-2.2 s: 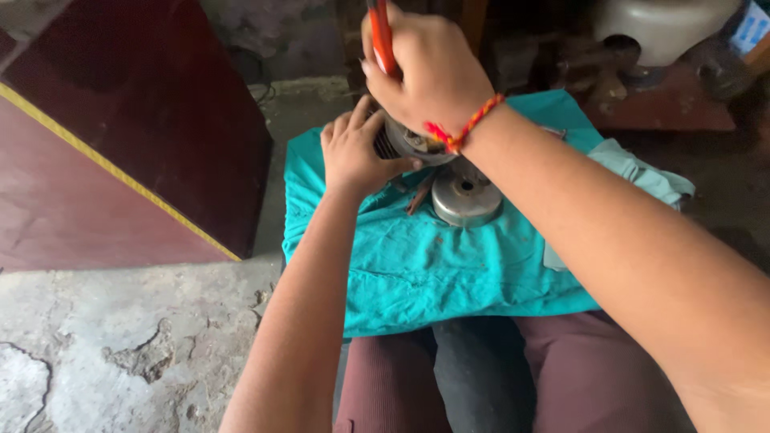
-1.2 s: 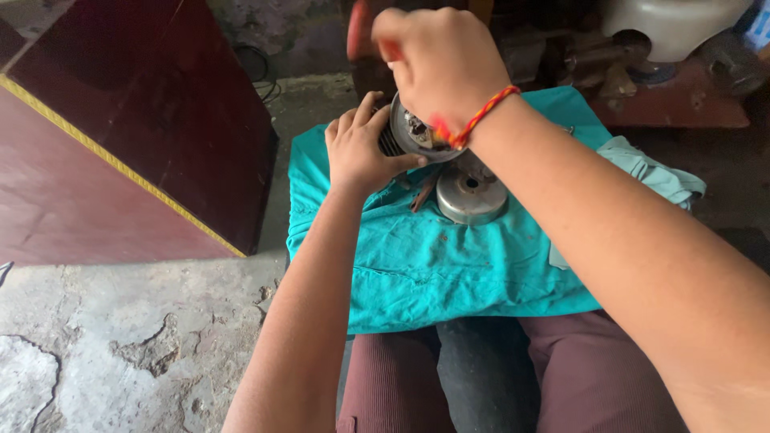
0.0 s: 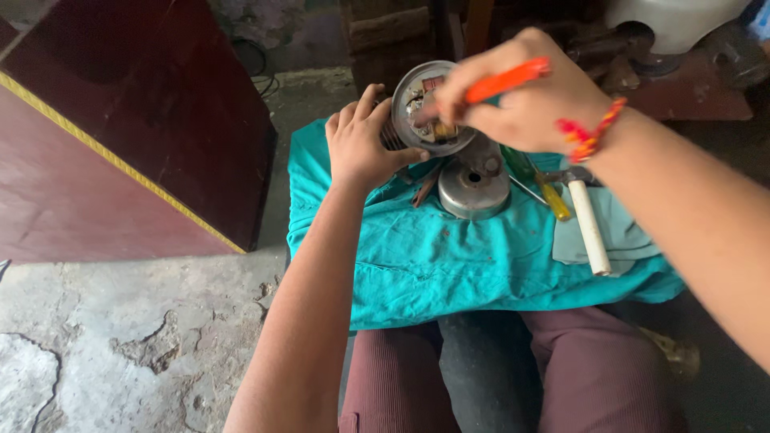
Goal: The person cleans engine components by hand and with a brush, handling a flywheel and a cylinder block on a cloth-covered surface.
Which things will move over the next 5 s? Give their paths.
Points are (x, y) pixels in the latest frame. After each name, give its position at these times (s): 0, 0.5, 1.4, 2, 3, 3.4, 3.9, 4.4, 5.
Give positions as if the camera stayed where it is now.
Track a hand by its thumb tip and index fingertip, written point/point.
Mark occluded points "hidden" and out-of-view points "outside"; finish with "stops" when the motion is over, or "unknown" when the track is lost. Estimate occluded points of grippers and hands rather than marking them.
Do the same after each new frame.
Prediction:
orange-handled paintbrush: (481, 91) (546, 58) (511, 117) (520, 65) (403, 8) (460, 13) (461, 9) (434, 25) (432, 7)
left hand: (425, 162)/(395, 102) (424, 162)/(391, 100) (423, 161)/(392, 100) (405, 167)/(391, 98) stops
right hand: (467, 100)/(453, 102) (516, 68)/(517, 67) (490, 115)/(490, 115) (490, 66)/(492, 53) (414, 32)/(401, 27) (431, 38)/(444, 26) (451, 55)/(449, 51) (412, 55)/(423, 8) (417, 29)/outside

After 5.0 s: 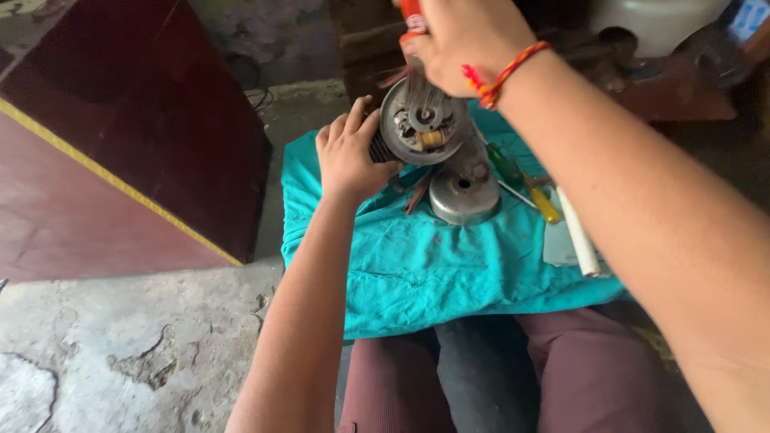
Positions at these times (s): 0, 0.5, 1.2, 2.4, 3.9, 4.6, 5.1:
orange-handled paintbrush: (415, 24) (477, 36) (506, 61) (376, 81) (388, 137) (541, 134) (549, 64)
left hand: (401, 174)/(383, 111) (401, 174)/(384, 111) (401, 175)/(384, 113) (401, 174)/(386, 116) (398, 151)/(386, 116) (402, 172)/(385, 111) (404, 174)/(386, 113)
right hand: (402, 45)/(409, 15) (459, 35)/(484, 8) (491, 53)/(517, 33) (374, 87)/(375, 62) (388, 142)/(384, 120) (529, 133)/(534, 139) (515, 63)/(529, 68)

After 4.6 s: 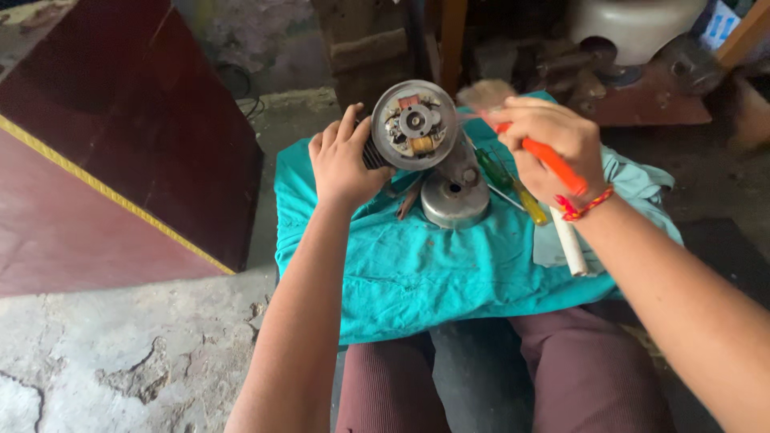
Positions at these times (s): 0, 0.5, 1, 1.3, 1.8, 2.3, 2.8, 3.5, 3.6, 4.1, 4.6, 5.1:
orange-handled paintbrush: (520, 137) (525, 72) (518, 65) (524, 61) (440, 57) (424, 44) (417, 64) (351, 48) (346, 65) (404, 90) (413, 69) (391, 109)
right hand: (508, 137)/(514, 142) (494, 71)/(507, 76) (492, 64)/(508, 56) (493, 64)/(509, 57) (425, 71)/(433, 42) (414, 63)/(429, 11) (411, 81)/(428, 43) (362, 77)/(360, 27) (352, 91)/(350, 45) (400, 105)/(407, 66) (396, 88)/(409, 59) (391, 124)/(395, 96)

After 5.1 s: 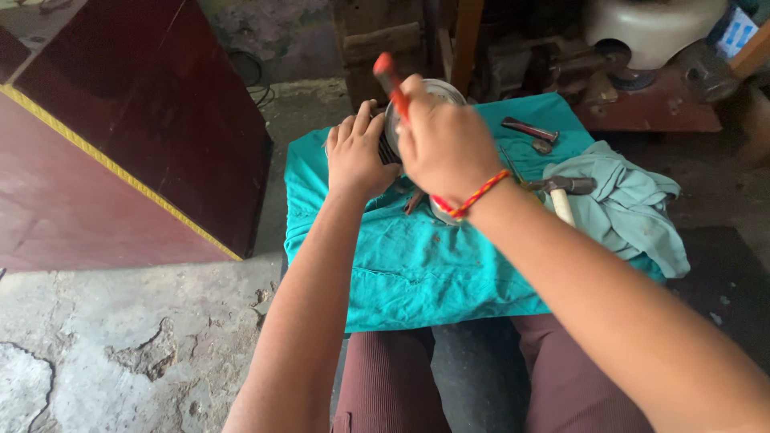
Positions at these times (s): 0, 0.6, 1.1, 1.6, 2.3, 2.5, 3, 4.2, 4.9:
orange-handled paintbrush: (403, 108) (529, 96) (550, 190) (543, 189) (539, 125) (462, 138) (543, 205) (535, 200) (514, 192)
finned engine block with stator plate: (399, 138) (410, 140) (398, 131) (393, 129) (388, 128) (386, 131) (385, 128) (378, 130) (378, 130)
folded brown sandpaper piece: (414, 201) (414, 201) (414, 201) (414, 201) (414, 201) (414, 201) (414, 201) (425, 199) (434, 182)
left hand: (394, 170)/(382, 116) (403, 179)/(377, 115) (395, 165)/(360, 107) (395, 154)/(352, 79) (383, 151)/(354, 80) (382, 152)/(355, 77) (379, 152)/(352, 77) (436, 216)/(432, 182) (449, 192)/(436, 169)
right hand: (402, 123)/(408, 96) (504, 99)/(525, 90) (538, 183)/(555, 181) (532, 181)/(548, 179) (527, 108)/(538, 116) (439, 131)/(448, 133) (534, 189)/(543, 184) (522, 196)/(535, 175) (510, 213)/(503, 185)

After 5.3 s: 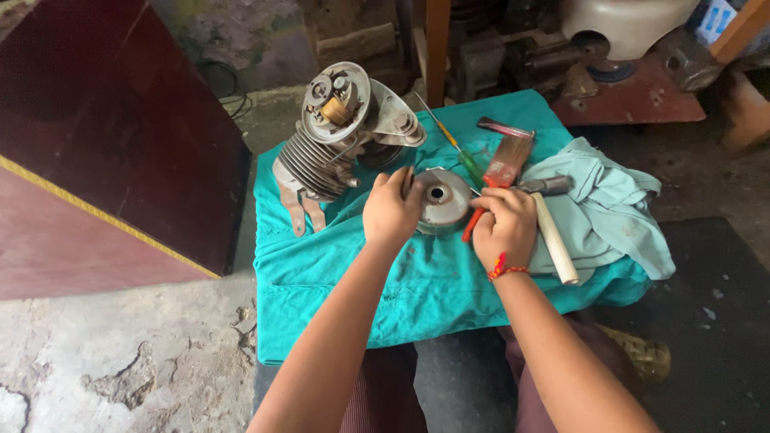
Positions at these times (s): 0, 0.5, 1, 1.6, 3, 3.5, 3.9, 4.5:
orange-handled paintbrush: (494, 183) (494, 181) (490, 184) (485, 181) (482, 133) stops
folded brown sandpaper piece: (408, 183) (434, 189) (462, 195) (449, 197) hidden hidden hidden hidden
left hand: (422, 185)/(411, 172) (482, 191)/(472, 167) (463, 201)/(458, 173) (445, 224)/(430, 169) (441, 238)/(420, 167) (439, 222)/(419, 167) (441, 229)/(419, 166) (440, 238)/(419, 170)
right hand: (487, 211)/(475, 200) (462, 204)/(486, 188) (481, 203)/(481, 184) (461, 222)/(445, 193) (427, 236)/(444, 183) (418, 216)/(442, 174) (416, 201)/(439, 167) (429, 238)/(449, 191)

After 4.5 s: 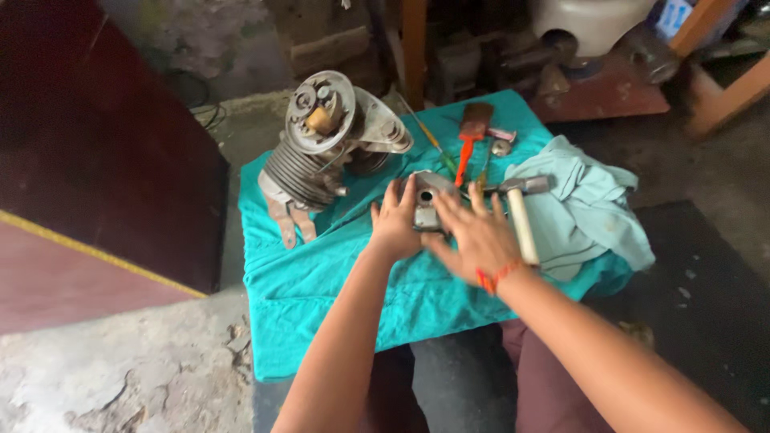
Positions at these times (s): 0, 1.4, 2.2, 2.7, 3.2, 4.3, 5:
folded brown sandpaper piece: hidden hidden hidden (460, 192) (479, 188) (460, 201) (430, 236)
left hand: (433, 239)/(408, 174) (430, 236)/(372, 165) (425, 234)/(384, 160) (424, 243)/(417, 180) (446, 243)/(440, 192) (398, 196)/(402, 197) (412, 209)/(408, 196)
right hand: (424, 241)/(441, 194) (420, 212)/(421, 190) (429, 218)/(420, 196) (442, 221)/(434, 203) (485, 204)/(475, 185) (455, 219)/(451, 201) (440, 260)/(422, 241)

